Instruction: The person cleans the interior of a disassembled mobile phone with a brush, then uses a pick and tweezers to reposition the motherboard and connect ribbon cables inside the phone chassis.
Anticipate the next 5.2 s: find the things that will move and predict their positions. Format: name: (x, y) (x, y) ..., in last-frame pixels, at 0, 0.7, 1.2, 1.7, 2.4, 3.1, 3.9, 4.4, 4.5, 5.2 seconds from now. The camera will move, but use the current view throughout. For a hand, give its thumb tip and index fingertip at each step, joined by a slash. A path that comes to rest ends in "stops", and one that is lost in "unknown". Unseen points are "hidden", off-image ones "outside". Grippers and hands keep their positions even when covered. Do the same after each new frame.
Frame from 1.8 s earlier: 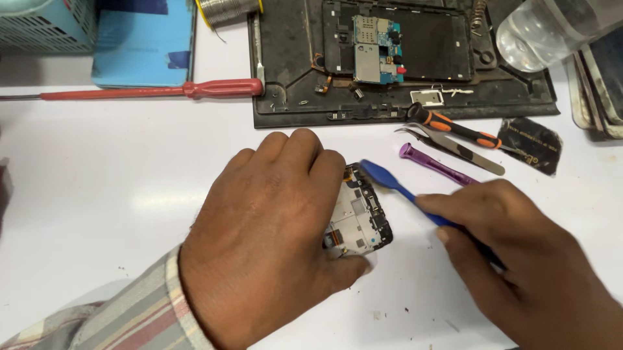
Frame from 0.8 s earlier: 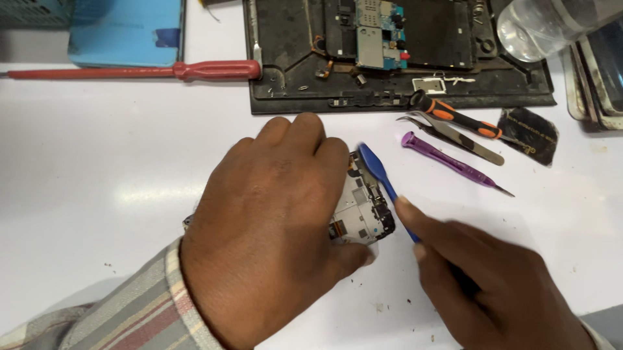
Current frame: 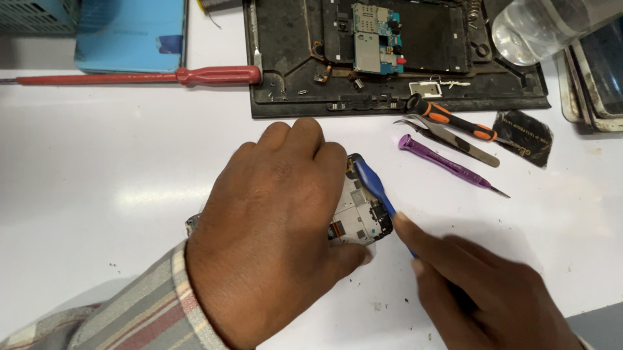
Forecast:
blue cleaning brush: (405, 239) (418, 262) (424, 280) (400, 231) (430, 289) (425, 286) (380, 269) (402, 283) (391, 279) (397, 276)
left hand: (360, 263)/(328, 198) (360, 262)/(328, 200) (360, 259)/(329, 192) (356, 259)/(326, 190) (343, 260)/(323, 180) (340, 261)/(335, 182) (338, 268)/(321, 174) (340, 262)/(323, 182) (340, 265)/(317, 186) (345, 258)/(308, 196)
right hand: (429, 277)/(411, 224) (433, 285)/(422, 239) (443, 293)/(433, 252) (414, 261)/(407, 219) (445, 318)/(437, 273) (433, 324)/(428, 271) (398, 316)/(384, 269) (422, 310)/(406, 266) (412, 309)/(394, 262) (416, 308)/(398, 258)

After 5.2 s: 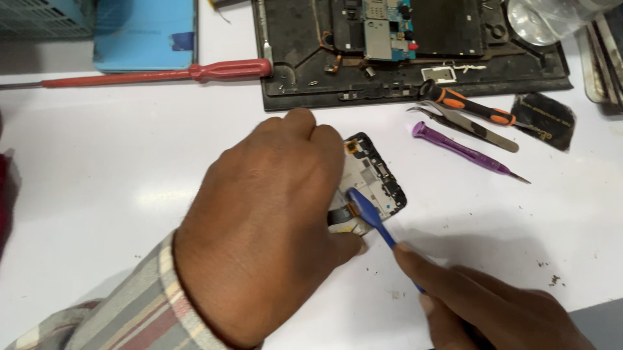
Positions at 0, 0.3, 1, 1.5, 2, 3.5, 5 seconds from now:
blue cleaning brush: (407, 267) (393, 247) (455, 186) (442, 179) (422, 182) (427, 193) (433, 193)
open phone chassis with ribbon cables: (341, 192) (342, 195) (312, 210) (310, 211) (308, 212) (307, 214) (308, 218)
left hand: (356, 249)/(317, 188) (352, 253)/(319, 196) (316, 261)/(329, 175) (315, 266)/(327, 174) (311, 266)/(326, 178) (304, 272)/(325, 170) (299, 279)/(317, 179)
right hand: (427, 298)/(408, 249) (414, 278)/(390, 223) (478, 194)/(457, 182) (460, 186)/(439, 175) (445, 190)/(429, 176) (441, 201)/(429, 192) (452, 204)/(437, 193)

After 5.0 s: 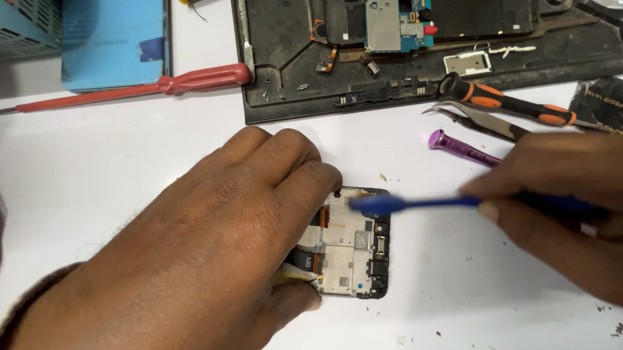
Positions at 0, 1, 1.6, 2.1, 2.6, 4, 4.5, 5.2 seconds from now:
blue cleaning brush: (467, 201) (450, 263) (461, 242) (456, 216) (489, 164) (424, 197) (461, 211) (461, 217)
open phone chassis with ribbon cables: (311, 239) (314, 240) (330, 241) (325, 239) (299, 233) (320, 236) (329, 235) (334, 229)
left hand: (301, 309)/(322, 194) (313, 302)/(336, 187) (318, 302)/(337, 202) (309, 300)/(337, 194) (298, 289)/(346, 174) (279, 167)/(270, 151) (278, 160)/(274, 145) (262, 154)/(272, 129)
right hand: (491, 216)/(473, 201) (480, 271)/(458, 255) (483, 251)/(467, 229) (480, 224)/(466, 205) (512, 175)/(493, 157) (440, 221)/(428, 184) (496, 238)/(467, 208) (492, 245)/(470, 208)

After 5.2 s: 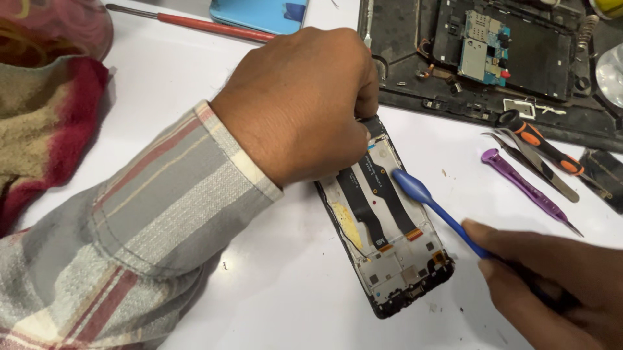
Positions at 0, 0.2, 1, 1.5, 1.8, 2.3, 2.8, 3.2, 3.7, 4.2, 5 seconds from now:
blue cleaning brush: (469, 239) (446, 207) (454, 215) (488, 266) (457, 212) (514, 228) (511, 240) (487, 221) (490, 220) (459, 197) (453, 206)
open phone chassis with ribbon cables: (380, 214) (379, 211) (382, 210) (383, 209) (381, 208) (362, 245) (374, 238) (377, 240) (377, 240) (377, 240) (376, 247)
left hand: (337, 133)/(350, 116) (340, 132)/(351, 114) (339, 128)/(349, 117) (335, 127)/(348, 112) (337, 128)/(350, 114) (371, 160)/(426, 117) (372, 154)/(381, 121) (357, 172)/(360, 155) (351, 167)/(371, 129) (373, 178)/(384, 140) (397, 156)/(370, 147)
right hand: (492, 267)/(478, 234) (472, 246)/(458, 208) (478, 248)/(465, 211) (507, 283)/(501, 253) (477, 245)/(462, 204) (528, 247)/(510, 214) (536, 266)/(515, 235) (511, 255)/(490, 220) (518, 258)/(494, 216) (494, 235)/(467, 195) (475, 230)/(455, 195)

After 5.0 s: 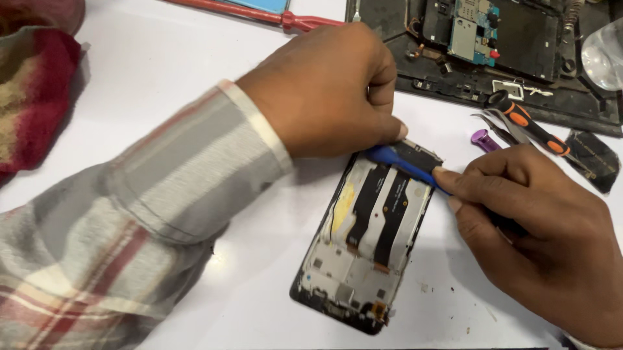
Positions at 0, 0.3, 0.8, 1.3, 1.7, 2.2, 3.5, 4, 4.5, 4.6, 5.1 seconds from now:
blue cleaning brush: (444, 189) (433, 194) (407, 239) (412, 227) (411, 221) (427, 229) (606, 98) (602, 120) (599, 140) stops
open phone chassis with ribbon cables: (368, 230) (365, 240) (365, 241) (365, 241) (365, 240) (367, 240) (453, 156) (448, 171) (450, 178) stops
left hand: (388, 138)/(361, 130) (388, 150)/(355, 130) (389, 150)/(358, 132) (391, 150)/(355, 132) (390, 151)/(354, 135) (391, 143)/(353, 130) (401, 131)/(421, 130) (402, 148)/(411, 140) (401, 162)/(415, 153) (400, 164)/(411, 154) (401, 168)/(411, 159)
right hand: (465, 211)/(446, 178) (457, 224)/(434, 195) (445, 263)/(413, 244) (444, 254)/(418, 233) (453, 251)/(419, 233) (457, 246)/(431, 223) (541, 116)/(533, 94) (527, 134)/(522, 115) (530, 141)/(527, 119) (529, 141)/(524, 122) (528, 143)/(521, 126)

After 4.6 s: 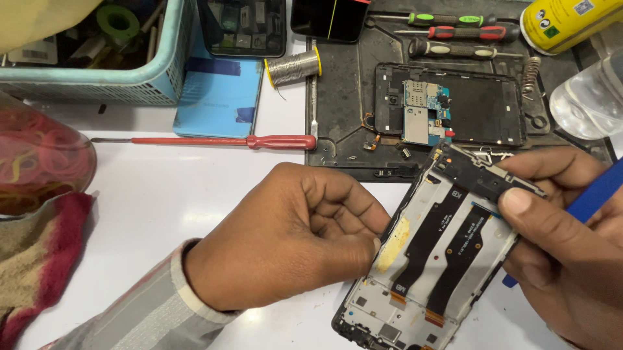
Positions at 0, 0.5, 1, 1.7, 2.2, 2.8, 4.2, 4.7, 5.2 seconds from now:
blue cleaning brush: (592, 197) (592, 198) (576, 187) (596, 209) (597, 214) (599, 221) (595, 219) (593, 210) (587, 206)
open phone chassis with ribbon cables: (435, 256) (435, 257) (440, 232) (453, 239) stops
left hand: (371, 258)/(385, 241) (373, 261)/(385, 247) (386, 250)/(388, 224) (396, 259)/(391, 234) (383, 273)/(385, 245) (382, 279)/(389, 248) (375, 284)/(385, 250) (379, 280)/(388, 246) (383, 278)/(392, 244)
right hand: (519, 202)/(511, 180) (518, 203)/(510, 183) (493, 209)/(479, 188) (504, 211)/(487, 185) (500, 214)/(491, 191) (499, 215)/(492, 198) (500, 215)/(481, 196) (501, 210)/(479, 191) (501, 208)/(476, 184)

